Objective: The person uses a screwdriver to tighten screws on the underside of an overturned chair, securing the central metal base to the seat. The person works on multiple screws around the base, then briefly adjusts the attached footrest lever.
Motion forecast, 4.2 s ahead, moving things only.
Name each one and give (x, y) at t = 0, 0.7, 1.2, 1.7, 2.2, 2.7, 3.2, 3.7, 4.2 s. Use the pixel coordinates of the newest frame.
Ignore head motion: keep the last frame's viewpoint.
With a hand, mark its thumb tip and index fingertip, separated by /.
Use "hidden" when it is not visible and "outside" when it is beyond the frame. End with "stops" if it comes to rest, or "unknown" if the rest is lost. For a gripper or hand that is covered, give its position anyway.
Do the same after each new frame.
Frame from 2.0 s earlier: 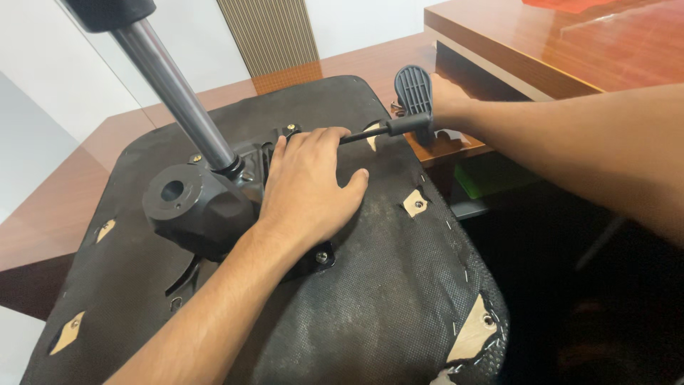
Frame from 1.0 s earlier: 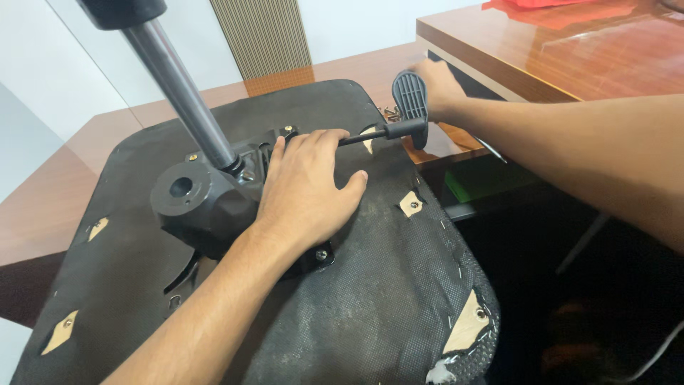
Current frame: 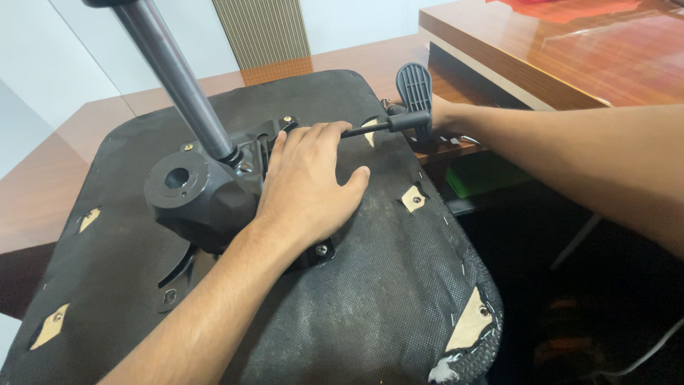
black-handled screwdriver: hidden hidden hidden (457, 154) (448, 175) (395, 219) (323, 324) (263, 276) (254, 271)
black office chair seat with metal base: (269, 218) (269, 218) (269, 218) (252, 230) (231, 256) (245, 266) (273, 244) (266, 253) (266, 253)
left hand: (362, 172)/(342, 126) (366, 174)/(350, 123) (368, 179)/(350, 126) (365, 198)/(333, 128) (344, 235)/(308, 166) (244, 253)/(203, 225) (206, 285)/(196, 260) (205, 295)/(204, 268) (206, 297)/(201, 272)
right hand: (399, 132)/(392, 123) (404, 101)/(406, 109) (417, 113)/(423, 108) (413, 140)/(424, 125) (419, 128)/(437, 124) (331, 163)/(346, 170) (236, 266)/(260, 261) (229, 275)/(238, 240) (228, 272)/(228, 241)

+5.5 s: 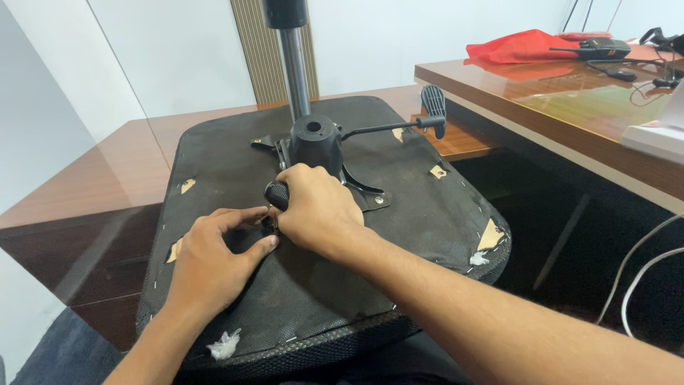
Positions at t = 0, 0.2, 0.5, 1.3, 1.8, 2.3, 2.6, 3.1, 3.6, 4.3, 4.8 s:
black-handled screwdriver: (299, 212) (301, 214) (334, 230) (282, 190) (255, 115) (247, 126) (241, 126) (242, 131) (239, 130) (242, 134) (244, 135)
left hand: (272, 243)/(264, 215) (269, 240)/(262, 210) (264, 235)/(257, 211) (277, 228)/(270, 218) (269, 226)/(263, 213) (267, 225)/(263, 214) (268, 225)/(265, 213) (272, 221)/(266, 215) stops
right hand: (274, 215)/(279, 190) (271, 219)/(271, 199) (266, 233)/(268, 208) (230, 149)/(236, 135) (222, 73)/(230, 24) (209, 82)/(214, 27) (199, 86)/(207, 35) (206, 78)/(205, 33) (209, 85)/(185, 25) (216, 69)/(192, 23) (212, 57)/(199, 34)

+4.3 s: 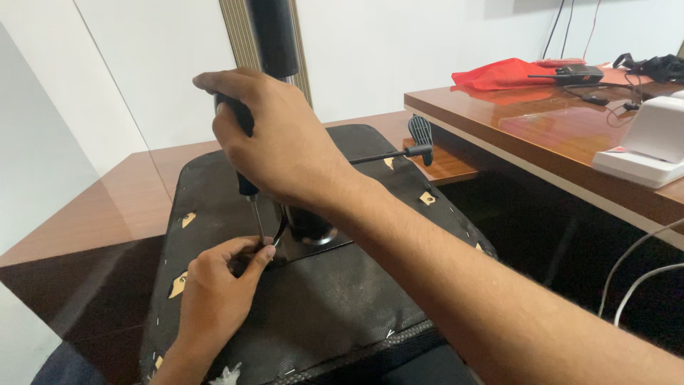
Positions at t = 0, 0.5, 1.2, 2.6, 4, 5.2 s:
black-handled screwdriver: (245, 169) (247, 170) (240, 167) (241, 173) (261, 152) (248, 166)
left hand: (271, 248)/(264, 250) (273, 248)/(267, 242) (269, 248)/(272, 240) (273, 251)/(270, 243) (274, 250)/(259, 229) (263, 249)/(272, 229)
right hand: (224, 113)/(204, 73) (220, 103)/(209, 83) (204, 123)/(196, 81) (215, 155)/(205, 99) (224, 97)/(239, 68) (205, 122)/(217, 84)

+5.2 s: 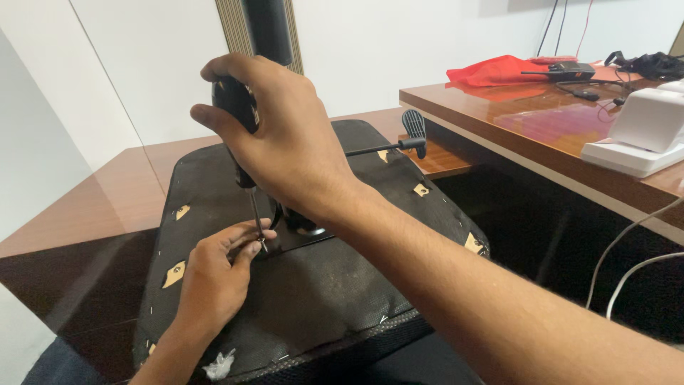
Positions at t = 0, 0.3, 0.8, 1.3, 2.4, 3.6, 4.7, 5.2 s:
black-handled screwdriver: (243, 158) (239, 160) (239, 163) (242, 166) (236, 163) (239, 164) (264, 141) (258, 153)
left hand: (258, 243)/(268, 223) (257, 244)/(267, 223) (259, 244)/(267, 225) (266, 241)/(264, 231) (265, 243)/(263, 238) (269, 243)/(265, 235) (261, 246)/(254, 242) (264, 243)/(261, 235)
right hand: (200, 114)/(212, 75) (195, 115)/(209, 75) (192, 117)/(205, 77) (214, 113)/(221, 77) (198, 105)/(201, 91) (192, 118)/(203, 99) (238, 79)/(249, 76) (226, 87)/(239, 78)

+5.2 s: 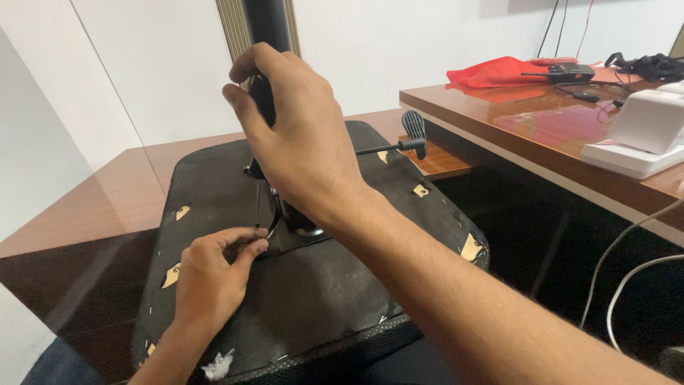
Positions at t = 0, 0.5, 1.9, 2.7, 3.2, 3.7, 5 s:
black-handled screwdriver: (259, 152) (256, 163) (244, 166) stops
left hand: (264, 243)/(261, 235) (257, 243)/(250, 210) (268, 244)/(266, 239) (271, 242)/(270, 237) (264, 245)/(267, 238) stops
right hand: (228, 86)/(241, 77) (218, 102)/(231, 84) (204, 109)/(211, 96) (229, 109)/(223, 74) (227, 120)/(217, 69) (213, 122)/(217, 106) (221, 138)/(210, 93)

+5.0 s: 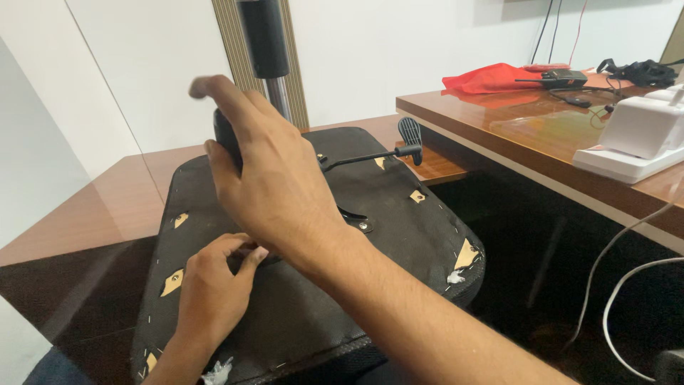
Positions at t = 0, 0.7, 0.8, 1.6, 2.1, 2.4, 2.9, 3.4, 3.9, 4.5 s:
right hand: (215, 146)/(205, 102) (224, 129)/(216, 107) (213, 124)/(211, 112) (214, 130)/(204, 107) (213, 133)/(200, 91) (205, 140)/(192, 104) (215, 137)/(203, 91) (206, 144)/(209, 134) (212, 131)/(206, 114) (209, 137)/(200, 120)

